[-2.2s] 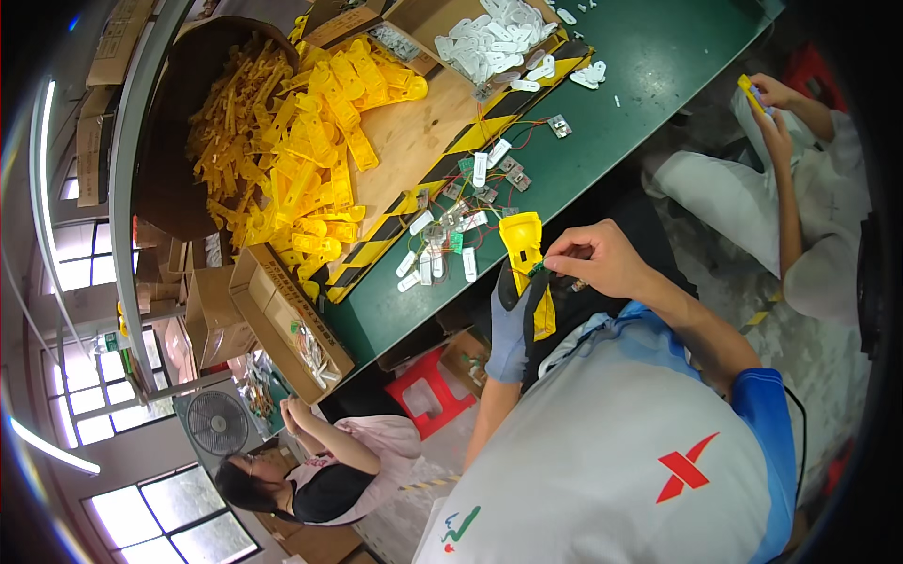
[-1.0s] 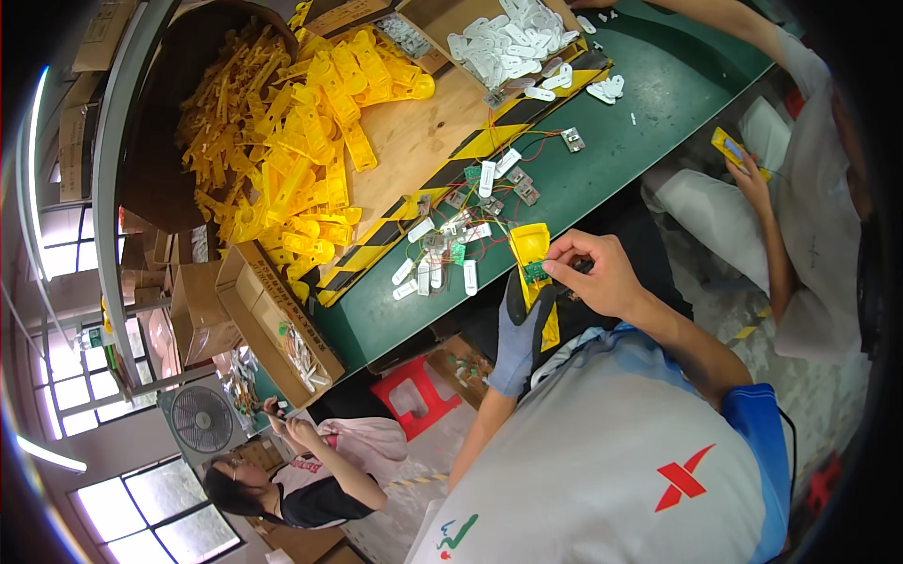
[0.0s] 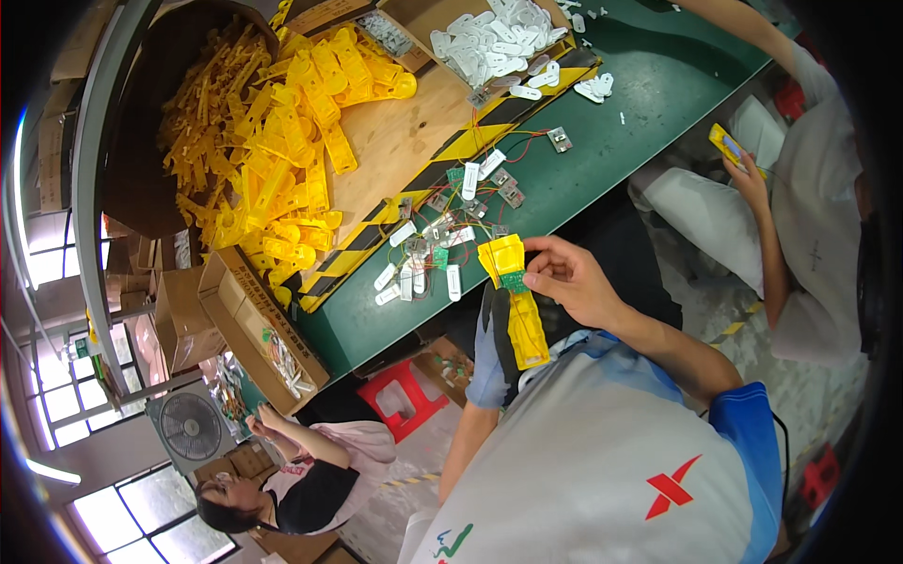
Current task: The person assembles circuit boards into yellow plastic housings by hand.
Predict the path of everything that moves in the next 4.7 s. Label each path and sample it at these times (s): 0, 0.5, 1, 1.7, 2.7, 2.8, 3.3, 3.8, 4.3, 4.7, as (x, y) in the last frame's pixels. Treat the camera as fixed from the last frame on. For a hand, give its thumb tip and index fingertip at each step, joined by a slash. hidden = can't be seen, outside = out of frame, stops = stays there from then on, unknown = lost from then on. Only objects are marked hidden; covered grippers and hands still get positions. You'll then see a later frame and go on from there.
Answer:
yellow plastic housing: (516, 299) (521, 312) (520, 325) (519, 328) (524, 316) (526, 317) (513, 325) (508, 343) stops
green circuit board with wires: (515, 282) (521, 294) (517, 304) (516, 305) (521, 302) (524, 301) (507, 311) (499, 329) (491, 320) (496, 319)
white oval plastic cover: (540, 80) (540, 80) (540, 80) (540, 80) (540, 80) (540, 80) (540, 80) (550, 77) (520, 324) (515, 326)
left hand: (498, 292)/(516, 281) (504, 288)/(529, 289) (499, 300)/(526, 298) (503, 303)/(525, 303) (524, 304)/(523, 285) (527, 304)/(524, 285) (516, 313)/(514, 305) (503, 328)/(481, 295) (490, 322)/(473, 294) (499, 322)/(479, 295)
right hand: (528, 280)/(519, 250) (538, 301)/(533, 274) (534, 314)/(527, 299) (533, 305)/(525, 293) (539, 311)/(519, 250) (539, 310)/(519, 254) (570, 112)/(564, 94) (557, 88)/(554, 82) (520, 313)/(515, 310) (517, 315)/(519, 314)

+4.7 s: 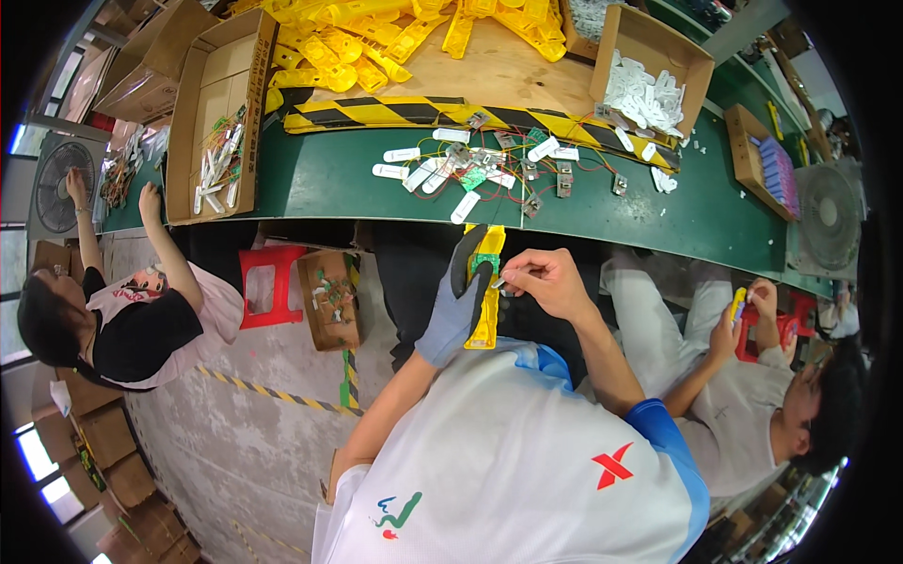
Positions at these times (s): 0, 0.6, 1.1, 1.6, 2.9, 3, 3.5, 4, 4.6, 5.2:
yellow plastic housing: (485, 286) (488, 287) (482, 280) (475, 280) (472, 284) (474, 283) (478, 288) (491, 294) (467, 311) (472, 312)
green circuit board with wires: (485, 264) (488, 264) (481, 259) (475, 262) (476, 269) (476, 268) (479, 272) (494, 275) (473, 294) (476, 295)
white oval plastic cover: (502, 281) (506, 281) (501, 267) (500, 264) (493, 267) (492, 267) (496, 272) (513, 276) (494, 298) (493, 297)
left hand: (491, 267)/(482, 234) (495, 272)/(486, 237) (488, 266)/(473, 230) (494, 275)/(473, 230) (485, 279)/(476, 239) (480, 276)/(475, 238) (480, 278)/(476, 258) (492, 282)/(490, 268) (465, 299)/(463, 287) (468, 297)/(469, 286)
right hand: (508, 274)/(505, 274) (506, 281)/(511, 273) (500, 272)/(500, 257) (503, 272)/(500, 260) (496, 280)/(485, 264) (494, 281)/(484, 264) (496, 288)/(487, 262) (513, 290)/(504, 265) (496, 313)/(488, 287) (494, 314)/(489, 285)

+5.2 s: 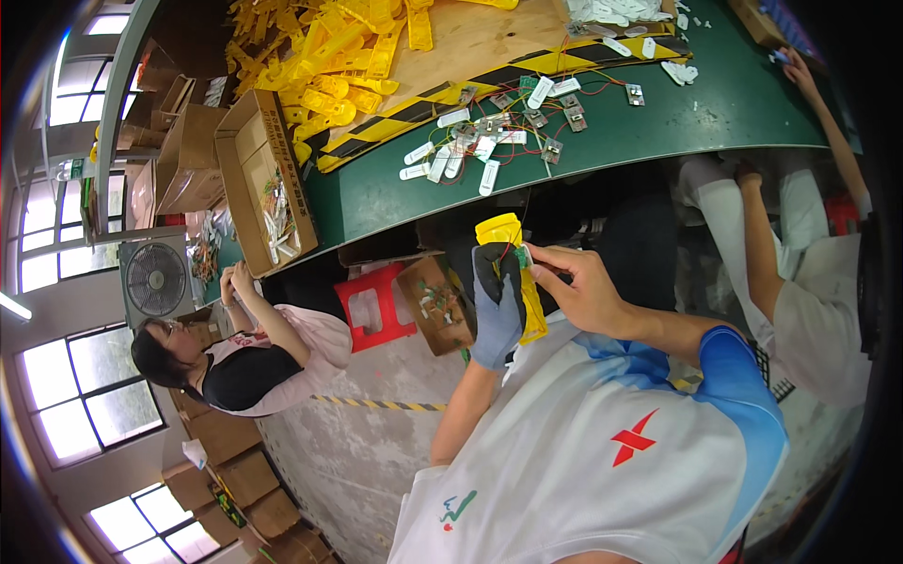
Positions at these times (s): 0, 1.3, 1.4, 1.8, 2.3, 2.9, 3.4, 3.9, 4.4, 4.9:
yellow plastic housing: (519, 276) (467, 232) (474, 256) (483, 263) (498, 266) (476, 256) (485, 261) (513, 256) (546, 253) (521, 246)
green circuit board with wires: (519, 258) (466, 245) (462, 244) (469, 252) (472, 250) (476, 249) (482, 246) (511, 248) (553, 254) (540, 239)
white oval plastic cover: (526, 255) (523, 219) (509, 229) (490, 242) (503, 269) (486, 247) (492, 247) (519, 246) (559, 250) (518, 241)
left hand: (513, 263)/(508, 251) (485, 253)/(469, 231) (457, 245)/(450, 234) (455, 250)/(451, 242) (486, 262)/(477, 240) (472, 258)/(462, 239) (481, 256)/(473, 238) (502, 257)/(497, 243) (546, 260)/(541, 243) (492, 230)/(524, 213)
right hand: (538, 272)/(524, 244) (536, 228)/(528, 205) (524, 237)/(513, 219) (502, 249)/(494, 235) (518, 268)/(507, 253) (499, 261)/(492, 248) (501, 264)/(488, 235) (524, 267)/(513, 238) (563, 277)/(558, 233) (545, 300)/(553, 219)

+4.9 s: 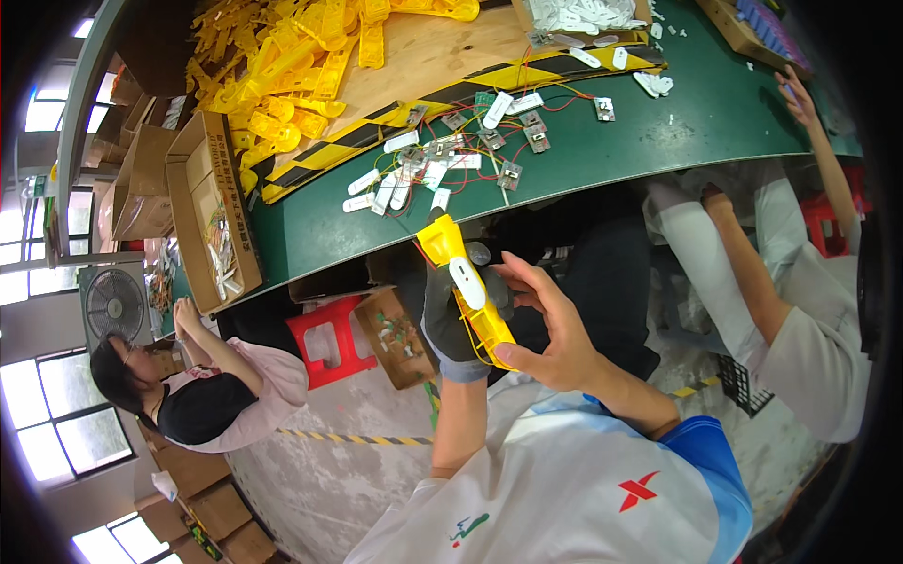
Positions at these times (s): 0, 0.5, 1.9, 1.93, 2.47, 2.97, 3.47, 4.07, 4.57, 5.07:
yellow plastic housing: (467, 293) (479, 275) (801, 153) stops
green circuit board with wires: (494, 278) (474, 261) hidden hidden hidden hidden hidden hidden hidden hidden
white oval plastic cover: (467, 283) (490, 253) hidden hidden hidden hidden hidden hidden hidden hidden
yellow plastic housing: hidden hidden hidden hidden hidden (233, 135) (341, 293) (358, 263) (393, 264) (443, 224)
green circuit board with wires: (604, 109) (604, 109) (604, 109) (604, 109) (604, 109) (604, 109) (610, 105) (643, 152) (640, 202) (592, 208)
left hand: (438, 271)/(475, 251) (463, 277)/(451, 234) (344, 154)/(316, 138) (339, 143)/(310, 128) (321, 111)/(306, 103) (211, 175)/(198, 169) (226, 319)/(223, 274) (352, 274)/(356, 218) (444, 254)/(400, 215) (498, 225)/(481, 175)
right hand: (500, 351)/(508, 257) (509, 329)/(510, 269) (842, 206)/(834, 155) (800, 159)/(788, 117) (727, 86)/(723, 74) (617, 98)/(613, 73) (600, 111)/(608, 100) (564, 155)/(576, 111) (603, 186)/(598, 163) (561, 207)/(553, 185)

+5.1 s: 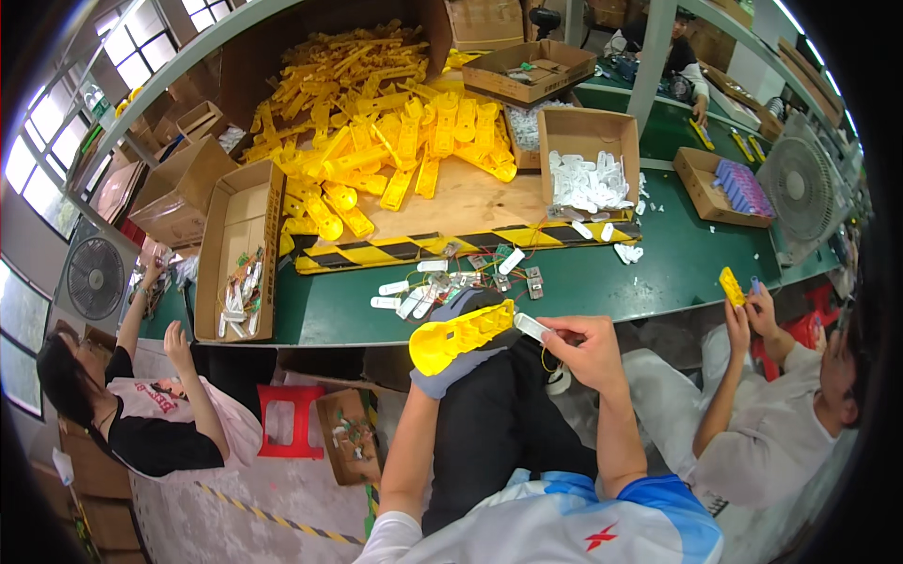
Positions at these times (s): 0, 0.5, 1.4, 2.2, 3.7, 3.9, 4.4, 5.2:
yellow plastic housing: (461, 334) (441, 346) (477, 204) (505, 268) (522, 283) (521, 283) (515, 286) (514, 290)
green circuit board with wires: (567, 338) (569, 340) (572, 345) (534, 277) (534, 263) (532, 263) (523, 265) (520, 272)
left hand: (501, 342)/(496, 305) (506, 366)/(491, 322) (506, 213)/(511, 198) (518, 291)/(512, 259) (509, 270)/(529, 279) (512, 268)/(529, 276) (511, 272)/(519, 271) (513, 289)/(508, 278)
right hand: (547, 335)/(543, 320) (506, 331)/(490, 316) (571, 361)/(567, 319) (544, 267)/(536, 254) (549, 268)/(547, 258) (546, 269)/(544, 258) (536, 271)/(532, 273) (533, 275)/(530, 281)

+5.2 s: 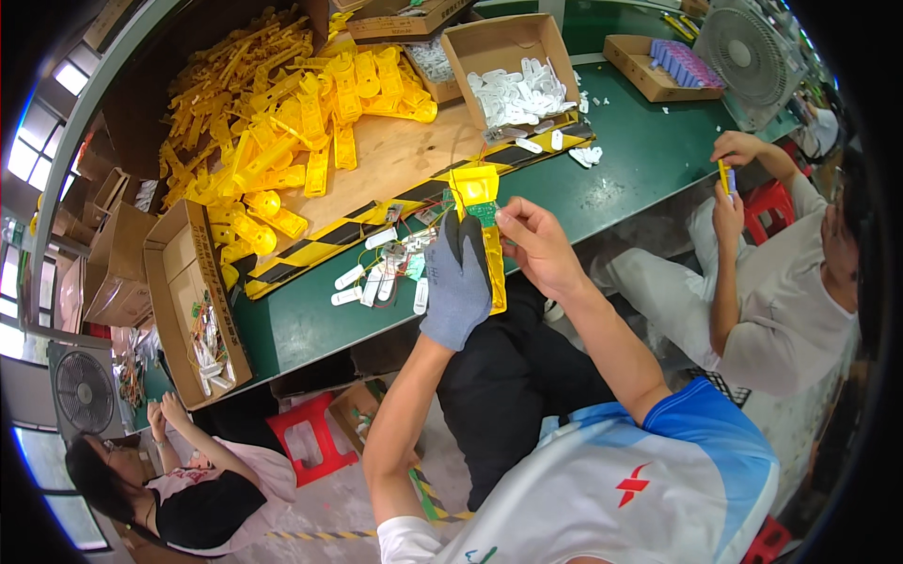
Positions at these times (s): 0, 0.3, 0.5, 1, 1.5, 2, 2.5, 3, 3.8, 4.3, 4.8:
green circuit board with wires: (483, 214) (490, 213) (483, 215) (467, 215) (472, 215) (456, 212) (484, 215) (479, 217) (491, 215) (488, 216) (483, 215)
white oval plastic cover: (528, 145) (528, 145) (528, 145) (528, 145) (534, 145) (504, 203) (506, 234) (504, 227) (500, 216) (497, 217) (488, 217)
left hand: (481, 235)/(471, 224) (481, 237)/(476, 220) (468, 230)/(471, 224) (454, 218)/(462, 210) (473, 206)/(471, 213) (466, 204)/(427, 181) (484, 214)/(475, 186) (475, 223)/(461, 185) (488, 227)/(476, 203) (486, 229)/(474, 208) (479, 224)/(470, 207)
right hand: (499, 213)/(497, 220) (509, 216)/(500, 216) (504, 218)/(488, 209) (488, 223)/(479, 207) (528, 144)/(533, 136) (508, 193)/(506, 199) (506, 191)/(508, 228) (489, 201)/(495, 206) (505, 234)/(498, 203) (501, 236)/(493, 210) (495, 234)/(486, 213)

